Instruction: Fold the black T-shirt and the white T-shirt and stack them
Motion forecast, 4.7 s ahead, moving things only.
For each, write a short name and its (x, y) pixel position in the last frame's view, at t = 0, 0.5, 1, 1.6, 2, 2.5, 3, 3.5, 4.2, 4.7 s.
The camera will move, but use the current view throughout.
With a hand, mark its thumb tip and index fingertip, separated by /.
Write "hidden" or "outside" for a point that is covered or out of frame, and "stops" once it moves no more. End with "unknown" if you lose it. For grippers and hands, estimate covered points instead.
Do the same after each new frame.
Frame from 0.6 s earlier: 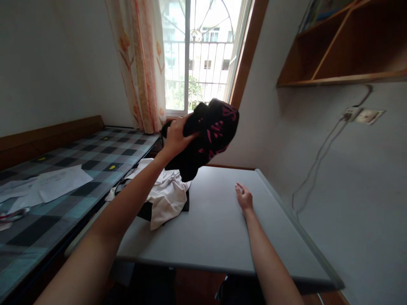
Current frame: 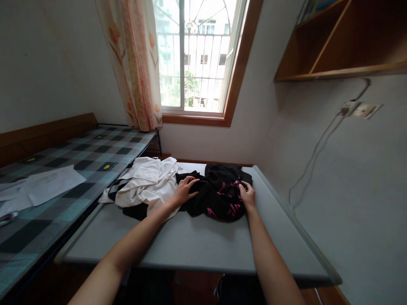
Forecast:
black T-shirt with pink lettering: (216, 193) (214, 193) (212, 188) (203, 202) (202, 202) (202, 203) stops
left hand: (197, 192)/(199, 179) (193, 188)/(192, 184) (171, 163)/(172, 161) (145, 167)/(149, 170) (154, 175)/(154, 166) (143, 172)/(144, 158) (174, 177)/(178, 172) (176, 182)/(179, 175) stops
right hand: (240, 183)/(239, 182) (237, 185)/(237, 182) (244, 184)/(245, 179) (227, 195)/(223, 194) (214, 186)/(213, 184) (215, 188)/(215, 189) stops

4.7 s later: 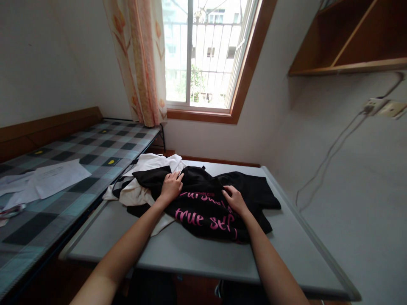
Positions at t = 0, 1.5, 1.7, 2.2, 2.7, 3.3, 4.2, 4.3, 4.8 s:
left hand: (181, 182)/(184, 174) (181, 182)/(184, 174) (181, 182)/(184, 175) (181, 182)/(184, 174) (181, 182)/(184, 174) (181, 182)/(184, 174) (176, 183)/(174, 170) (172, 187)/(173, 173) (164, 191)/(160, 189)
right hand: (223, 190)/(221, 189) (223, 190)/(220, 189) (223, 190)/(220, 189) (223, 190)/(221, 189) (223, 191)/(221, 189) (223, 191)/(221, 189) (219, 191)/(221, 199) (217, 190)/(221, 201) (219, 183)/(216, 182)

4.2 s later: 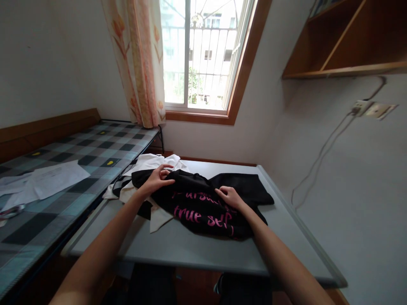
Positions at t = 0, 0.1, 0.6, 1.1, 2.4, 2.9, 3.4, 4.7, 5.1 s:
black T-shirt with pink lettering: (205, 204) (205, 208) (204, 209) (221, 197) (232, 159) (294, 149) (281, 232) (249, 210) (241, 216)
left hand: (175, 181)/(173, 169) (171, 185)/(172, 171) (163, 189)/(160, 187) (181, 171)/(176, 171) (177, 142)/(181, 136) (197, 108)/(195, 97) (203, 144)/(201, 142) (194, 149)/(193, 149) (213, 171)/(211, 167)
right hand: (216, 189)/(219, 197) (214, 188)/(218, 198) (217, 182)/(214, 180) (277, 145)/(276, 141) (273, 158)/(272, 149) (406, 90)/(392, 80) (307, 146)/(301, 145) (270, 159)/(280, 151) (258, 173)/(261, 170)

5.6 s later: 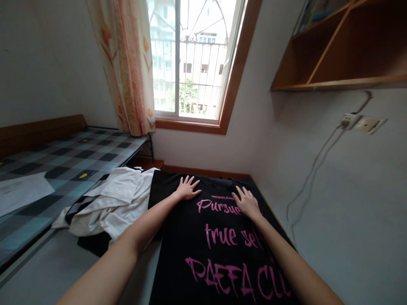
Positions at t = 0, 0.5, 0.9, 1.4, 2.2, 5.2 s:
black T-shirt with pink lettering: (229, 241) (229, 241) (229, 249) (231, 247) (232, 250) (237, 254)
white T-shirt: (118, 202) (118, 202) (118, 202) (118, 202) (118, 202) (109, 193)
black garment with white lettering: (94, 242) (94, 242) (94, 242) (94, 242) (94, 242) (126, 195)
right hand: (233, 194)/(237, 187) (220, 204)/(225, 194) unknown

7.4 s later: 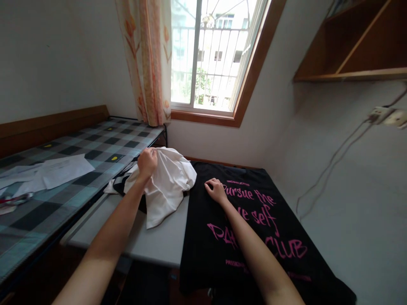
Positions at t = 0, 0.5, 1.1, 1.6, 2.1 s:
white T-shirt: (165, 180) (217, 183) (217, 191) (227, 183) (231, 192)
left hand: (156, 150)/(157, 150) (244, 159)/(247, 152) (197, 204)/(202, 187) (195, 161)/(193, 166) (188, 179)/(188, 177)

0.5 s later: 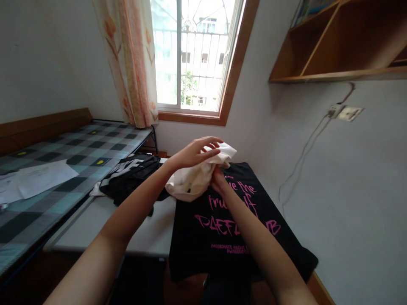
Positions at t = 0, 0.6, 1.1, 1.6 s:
white T-shirt: (197, 174) (203, 185) (211, 176) (214, 183)
left hand: (218, 151)/(221, 145) (184, 198)/(189, 182) (180, 158)/(179, 163) (174, 175)/(175, 174)

